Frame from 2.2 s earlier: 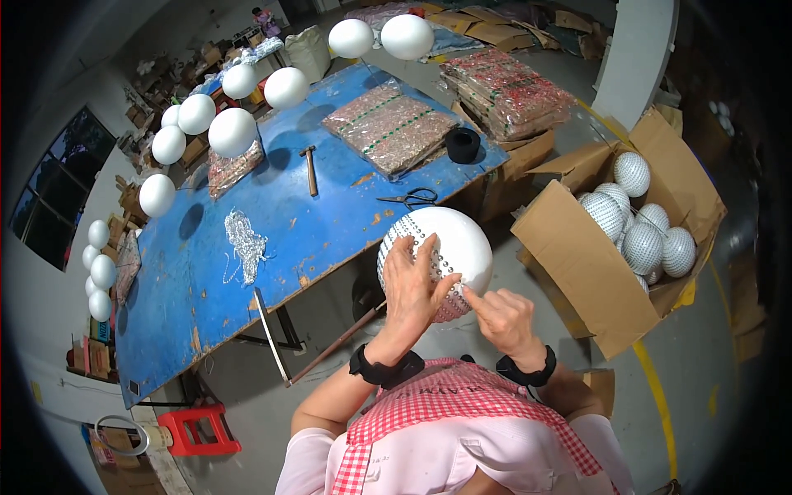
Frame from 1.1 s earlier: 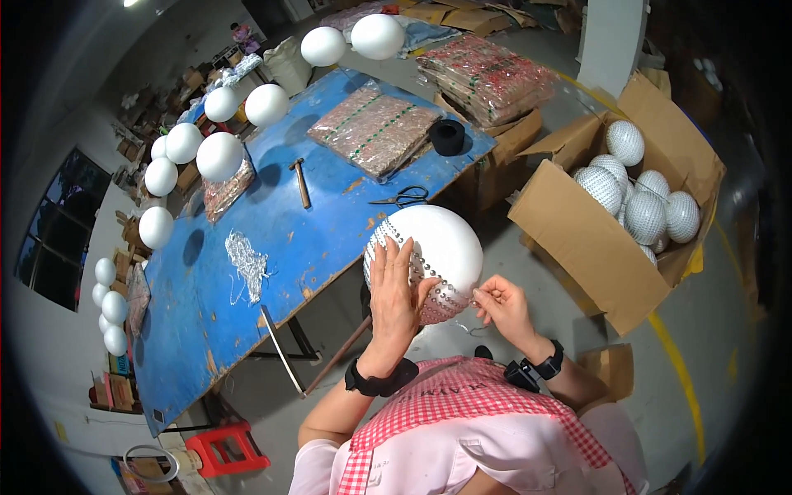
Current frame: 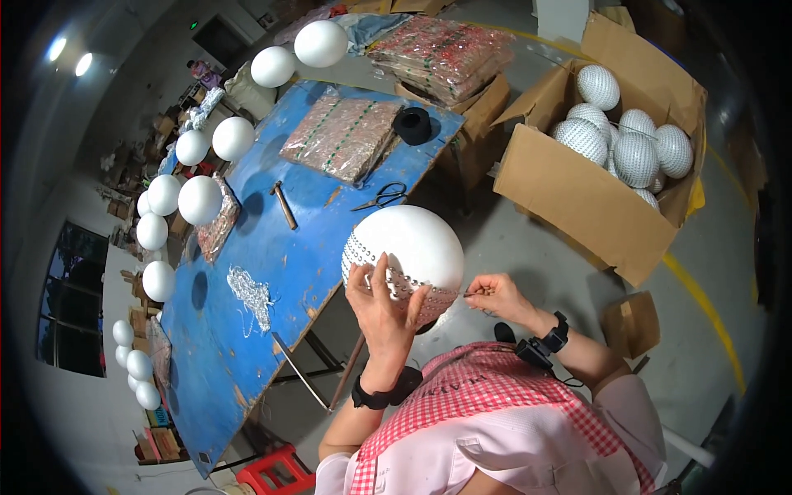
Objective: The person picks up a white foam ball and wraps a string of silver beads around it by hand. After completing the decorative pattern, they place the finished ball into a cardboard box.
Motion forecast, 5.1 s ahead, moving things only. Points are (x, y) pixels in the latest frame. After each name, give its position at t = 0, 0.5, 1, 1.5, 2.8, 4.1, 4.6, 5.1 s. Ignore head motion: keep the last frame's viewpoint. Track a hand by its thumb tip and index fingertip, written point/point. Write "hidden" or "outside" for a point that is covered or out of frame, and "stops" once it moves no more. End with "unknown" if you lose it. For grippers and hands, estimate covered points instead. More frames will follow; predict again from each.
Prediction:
white foam ball partly covered in beads: (403, 265) (410, 264) (409, 265) (408, 270) (396, 279) (386, 280) (381, 280) (379, 278)
string of silver beads: (438, 290) (442, 297) (439, 297) (440, 298) (446, 289) (427, 290) (424, 287) (418, 289)
left hand: (424, 290)/(384, 256) (424, 293)/(375, 257) (414, 290)/(371, 256) (410, 287)/(365, 250) (387, 271)/(359, 247) (373, 279)/(338, 256) (368, 275)/(335, 259) (383, 287)/(328, 253)
right hand: (466, 298)/(470, 300) (472, 305)/(465, 307) (471, 307)/(472, 310) (477, 310)/(470, 310) (475, 317)/(477, 318) (466, 309)/(458, 301) (465, 301)/(457, 295) (458, 304)/(452, 301)

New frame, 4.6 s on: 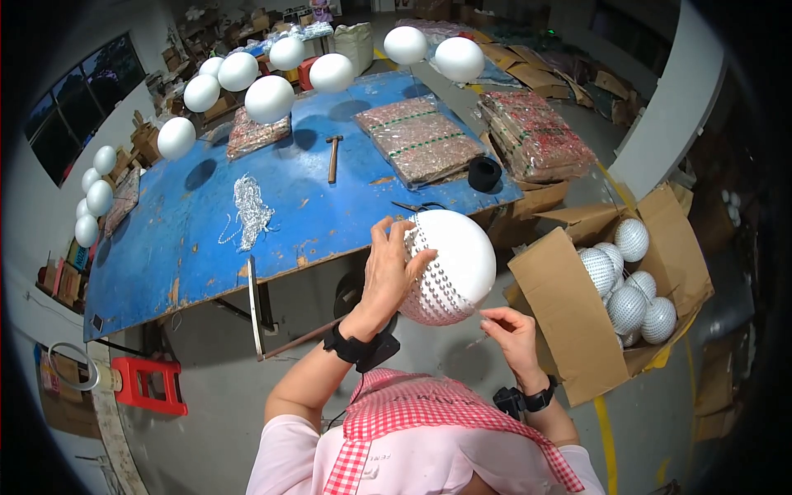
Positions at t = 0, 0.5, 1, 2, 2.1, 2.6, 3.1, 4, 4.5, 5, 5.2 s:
left hand: (434, 256)/(411, 228) (440, 273)/(406, 219) (442, 272)/(411, 223) (443, 256)/(414, 223) (437, 255)/(410, 226) (443, 269)/(409, 226) (444, 276)/(411, 236) (445, 276)/(420, 238) (452, 285)/(418, 234) (451, 281)/(426, 238) (452, 275)/(419, 238)
right hand: (485, 323)/(481, 315) (483, 320)/(477, 316) (476, 321)/(479, 321) (493, 309)/(490, 309) (489, 309)/(486, 308) (486, 316)/(482, 313) (483, 308)/(482, 308) (484, 306)/(482, 307) (482, 313)/(480, 317) stops

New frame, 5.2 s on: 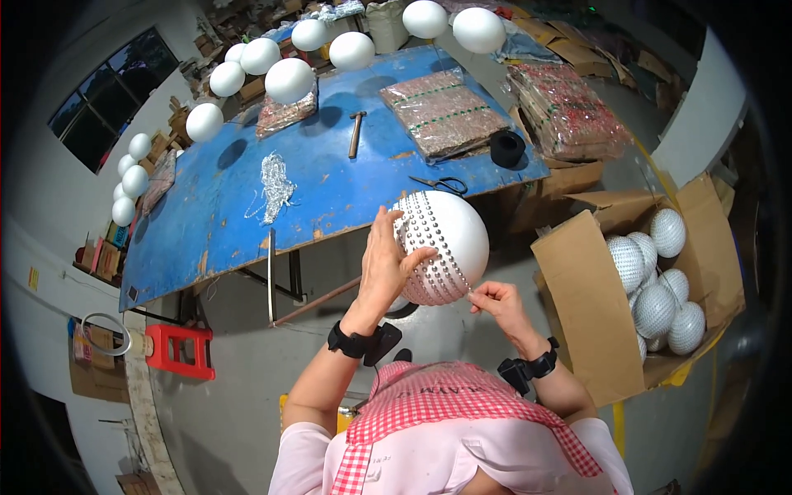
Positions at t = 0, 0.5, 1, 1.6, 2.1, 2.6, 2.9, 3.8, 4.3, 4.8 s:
string of silver beads: (460, 272) (458, 275) (457, 281) (451, 293) (454, 284) (449, 288) (448, 287) (447, 282) (452, 285) (448, 280)
left hand: (432, 252)/(397, 212) (441, 269)/(406, 220) (438, 280)/(410, 219) (428, 266)/(404, 239) (432, 289)/(409, 235) (421, 287)/(394, 231) (409, 270)/(379, 229) (415, 285)/(381, 227) (410, 277)/(368, 224) (399, 265)/(377, 242)
right hand: (471, 296)/(469, 300) (467, 298)/(466, 305) (467, 301)/(467, 306) (457, 324)/(454, 333) (462, 306)/(461, 318) (459, 314)/(458, 324) (462, 309)/(460, 321) stops

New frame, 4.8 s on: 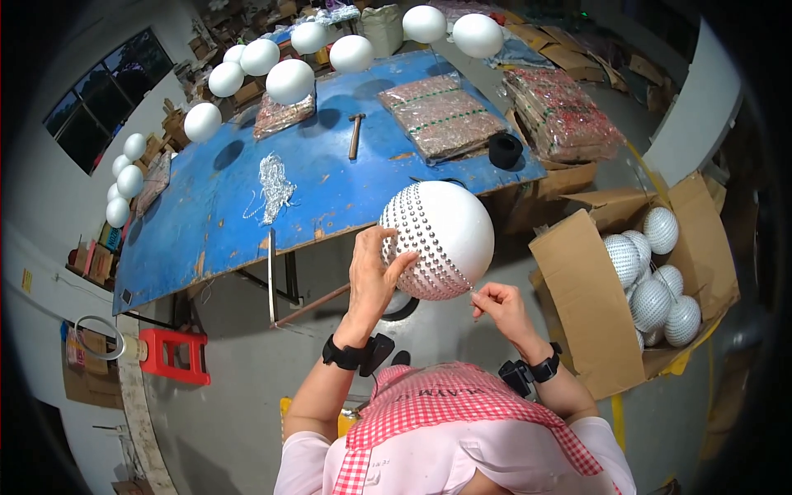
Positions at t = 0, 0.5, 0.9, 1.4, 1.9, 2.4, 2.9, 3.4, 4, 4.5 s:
string of silver beads: (458, 272) (458, 265) (452, 251) (453, 250) (458, 254) (457, 253) (460, 254) (457, 252) (458, 249) (459, 241)
left hand: (413, 257)/(390, 234) (419, 263)/(386, 214) (410, 248)/(384, 214) (423, 254)/(390, 206) (431, 251)/(416, 213) (434, 252)/(416, 220) (440, 253)/(415, 214) (438, 253)/(414, 215) (441, 248)/(414, 204) (443, 244)/(419, 204)
right hand: (473, 297)/(472, 308) (473, 287)/(473, 288) (478, 284)/(464, 265) (481, 281)/(468, 260) (492, 271)/(483, 275) (477, 271)/(476, 278) (480, 268)/(481, 277) (477, 269)/(480, 277) (479, 271)/(478, 262) (484, 269)/(473, 252)

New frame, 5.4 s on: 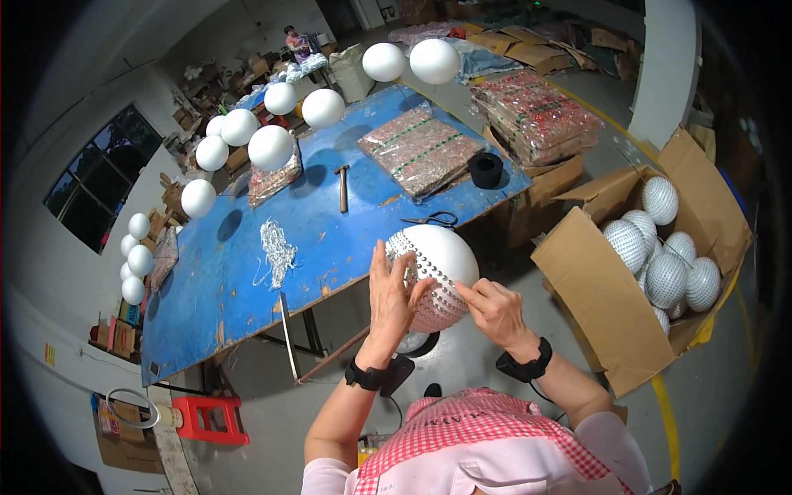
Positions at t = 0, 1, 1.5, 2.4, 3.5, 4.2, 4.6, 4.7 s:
string of silver beads: (442, 277) (447, 280) (449, 280) (454, 289) (453, 294) stops
left hand: (430, 282)/(403, 250) (433, 296)/(450, 278) (430, 291)/(439, 267) (434, 294)/(446, 280) (438, 305)/(433, 272) (442, 307)/(430, 272) stops
right hand: (470, 300)/(459, 285) (462, 292)/(464, 288) (464, 291)/(468, 295) (468, 302)/(473, 305) (475, 305)/(478, 308) (471, 314)/(471, 318) stops

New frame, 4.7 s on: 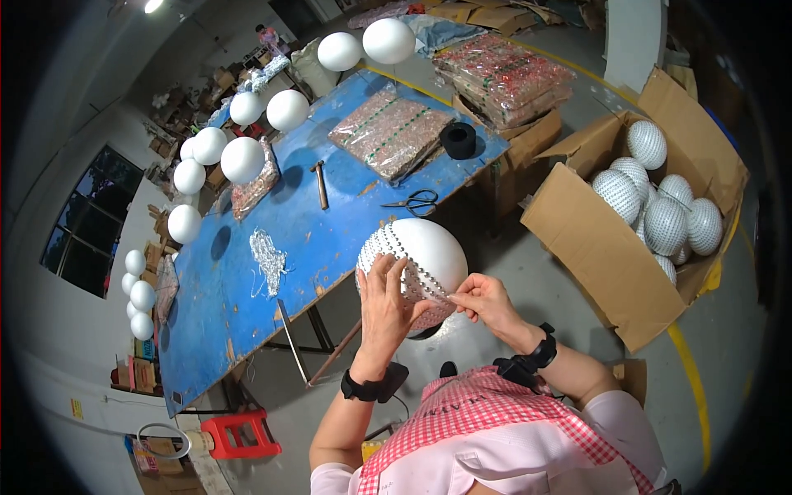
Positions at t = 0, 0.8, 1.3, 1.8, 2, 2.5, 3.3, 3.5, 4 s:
string of silver beads: (433, 283) (433, 285) (430, 288) (425, 284) (423, 284) (421, 280) stops
left hand: (424, 298)/(406, 264) (424, 302)/(400, 264) (407, 292)/(373, 251) (393, 277)/(373, 244) (390, 272)/(374, 244) (386, 260)/(379, 238) (381, 252)/(380, 234) (376, 249)/(378, 232) (385, 267)/(370, 227)
right hand: (453, 296)/(459, 299) (451, 300)/(456, 302) (453, 304)/(455, 304) (444, 303)/(448, 303) (443, 304)/(446, 304) (437, 300)/(441, 302) (444, 316)/(429, 304) (453, 321)/(438, 303) (482, 334)/(472, 325)

